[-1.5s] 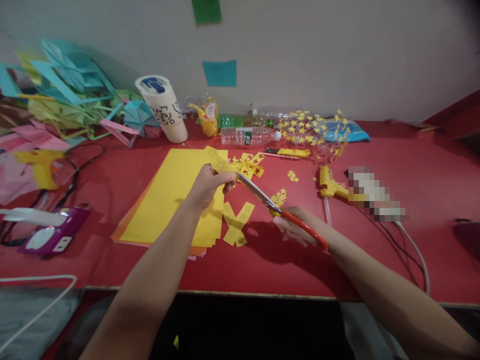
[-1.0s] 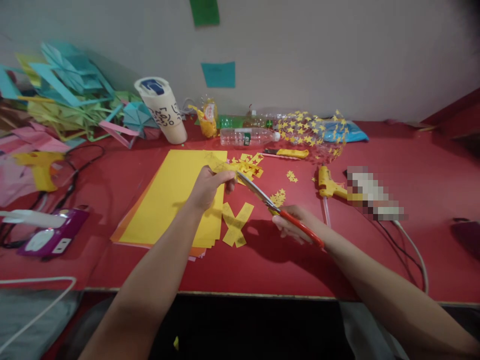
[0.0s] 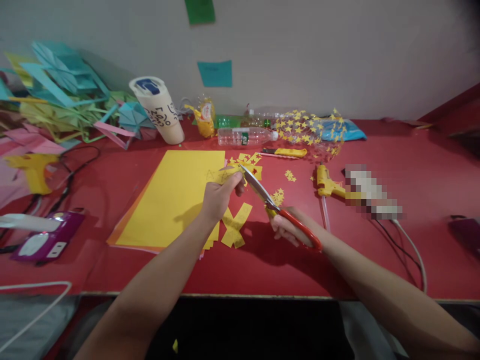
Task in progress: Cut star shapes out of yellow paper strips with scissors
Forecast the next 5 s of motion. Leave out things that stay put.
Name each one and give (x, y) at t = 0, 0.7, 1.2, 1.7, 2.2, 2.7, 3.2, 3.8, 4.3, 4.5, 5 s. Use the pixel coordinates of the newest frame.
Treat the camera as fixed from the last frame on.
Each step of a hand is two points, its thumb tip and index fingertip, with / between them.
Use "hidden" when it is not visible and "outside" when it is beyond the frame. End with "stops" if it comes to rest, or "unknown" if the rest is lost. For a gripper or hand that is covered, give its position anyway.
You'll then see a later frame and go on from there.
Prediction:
yellow paper strip with star outlines: (223, 175) (223, 175) (220, 162) (225, 155) (231, 150) (235, 152) (236, 153) (236, 154) (231, 152) (230, 152) (229, 156)
left hand: (239, 172)/(245, 186) (240, 172)/(244, 185) (236, 170)/(236, 183) (240, 172)/(240, 180) (233, 171)/(234, 179) (233, 174)/(233, 181) (233, 175)/(232, 183) (233, 176)/(231, 183) (234, 173)/(235, 182) (237, 173)/(236, 183) (240, 174)/(241, 186)

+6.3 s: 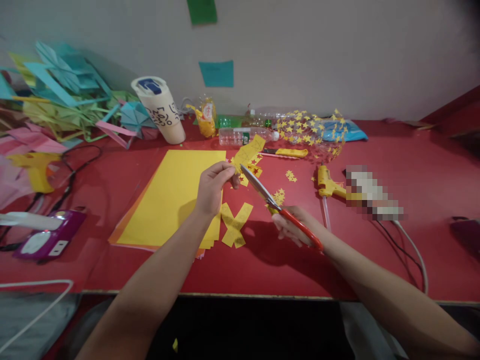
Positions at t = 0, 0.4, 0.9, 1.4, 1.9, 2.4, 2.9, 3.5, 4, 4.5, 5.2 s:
yellow paper strip with star outlines: (247, 153) (253, 164) (256, 167) (256, 171) (254, 173) (254, 173) (253, 171) (255, 159) (253, 156) (254, 156) (250, 160)

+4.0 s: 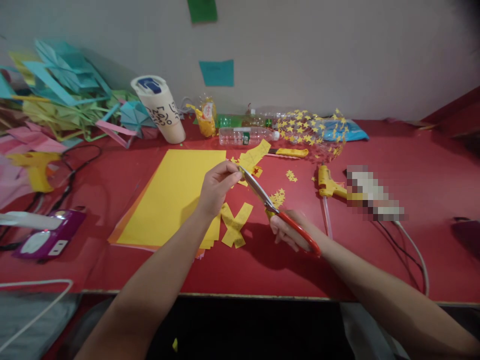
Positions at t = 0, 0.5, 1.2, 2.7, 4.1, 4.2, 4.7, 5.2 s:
red-handled scissors: (272, 208) (272, 209) (271, 209) (292, 182) (286, 194) (283, 198) (281, 205) (279, 205)
yellow paper strip with star outlines: (253, 156) (254, 156) (250, 160) (268, 193) (248, 177) (246, 176) (240, 180) (240, 178)
left hand: (240, 174)/(239, 178) (240, 174)/(239, 179) (239, 173)/(237, 179) (257, 192)/(255, 200) (251, 177)/(247, 181) (248, 176)/(246, 179) stops
right hand: (263, 218)/(278, 232) (263, 220)/(277, 234) (261, 219)/(277, 234) (279, 193)/(291, 203) (273, 205)/(286, 212) (271, 208)/(286, 213) (269, 216)/(286, 219) (268, 219)/(283, 224)

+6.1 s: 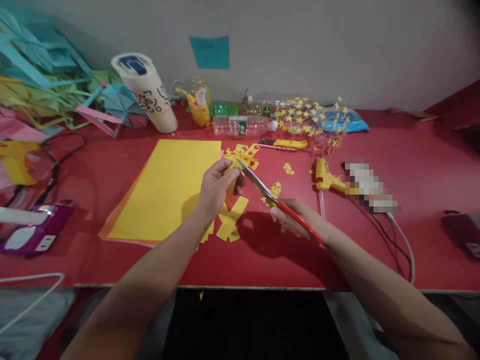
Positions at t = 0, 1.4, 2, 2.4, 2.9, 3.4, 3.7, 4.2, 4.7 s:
red-handled scissors: (275, 200) (272, 200) (271, 200) (271, 200) (272, 199) (282, 188) (278, 193) (270, 202) (269, 203)
yellow paper strip with star outlines: (233, 175) (243, 182) (245, 185) (244, 183) (236, 177) (245, 155) (237, 155) (218, 158) (215, 157)
left hand: (239, 170)/(238, 174) (243, 170)/(236, 185) (239, 169)/(234, 184) (241, 170)/(234, 184) (236, 167)/(234, 180) (236, 166)/(239, 174) (249, 168)/(254, 180) (230, 160)/(234, 174) (230, 164)/(234, 174)
right hand: (263, 213)/(278, 221) (264, 210)/(275, 222) (262, 210)/(276, 223) (261, 211)/(275, 224) (261, 212)/(278, 222) (271, 193)/(279, 212) (268, 200)/(277, 218) (259, 214)/(275, 223) (259, 216)/(275, 225)

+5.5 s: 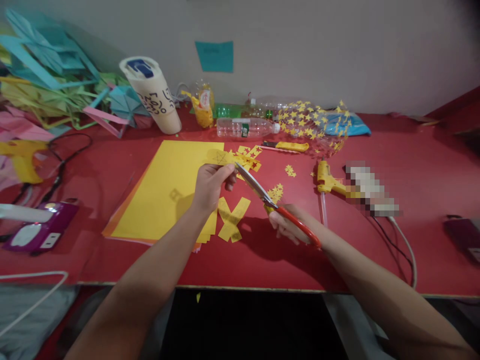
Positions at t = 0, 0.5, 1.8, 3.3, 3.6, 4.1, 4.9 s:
yellow paper strip with star outlines: (219, 157) (219, 158) (223, 181) (231, 154) (222, 153) (218, 149) (225, 149)
left hand: (233, 165)/(235, 176) (232, 165)/(235, 175) (240, 167)/(245, 188) (236, 162)/(239, 172) (233, 162)/(231, 173) stops

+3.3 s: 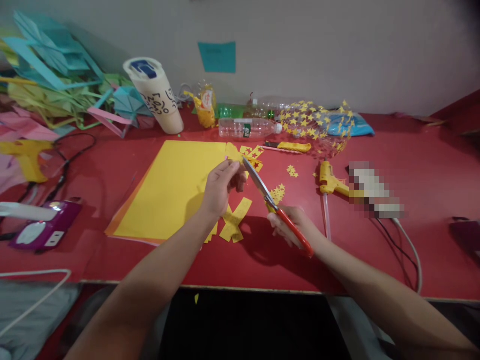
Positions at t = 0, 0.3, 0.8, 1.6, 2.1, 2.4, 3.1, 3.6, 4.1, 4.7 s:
yellow paper strip with star outlines: (233, 154) (224, 153) (221, 149) (227, 149) (233, 142) (234, 142) (234, 141) (234, 142) (225, 151) (229, 156)
left hand: (238, 162)/(241, 173) (236, 162)/(233, 173) (233, 163)/(232, 171) (235, 165)/(233, 172) (234, 164)/(235, 173) (235, 164)/(236, 174) (234, 164)/(235, 174) (234, 165)/(234, 175) (235, 166)/(234, 174) (242, 170)/(240, 178)

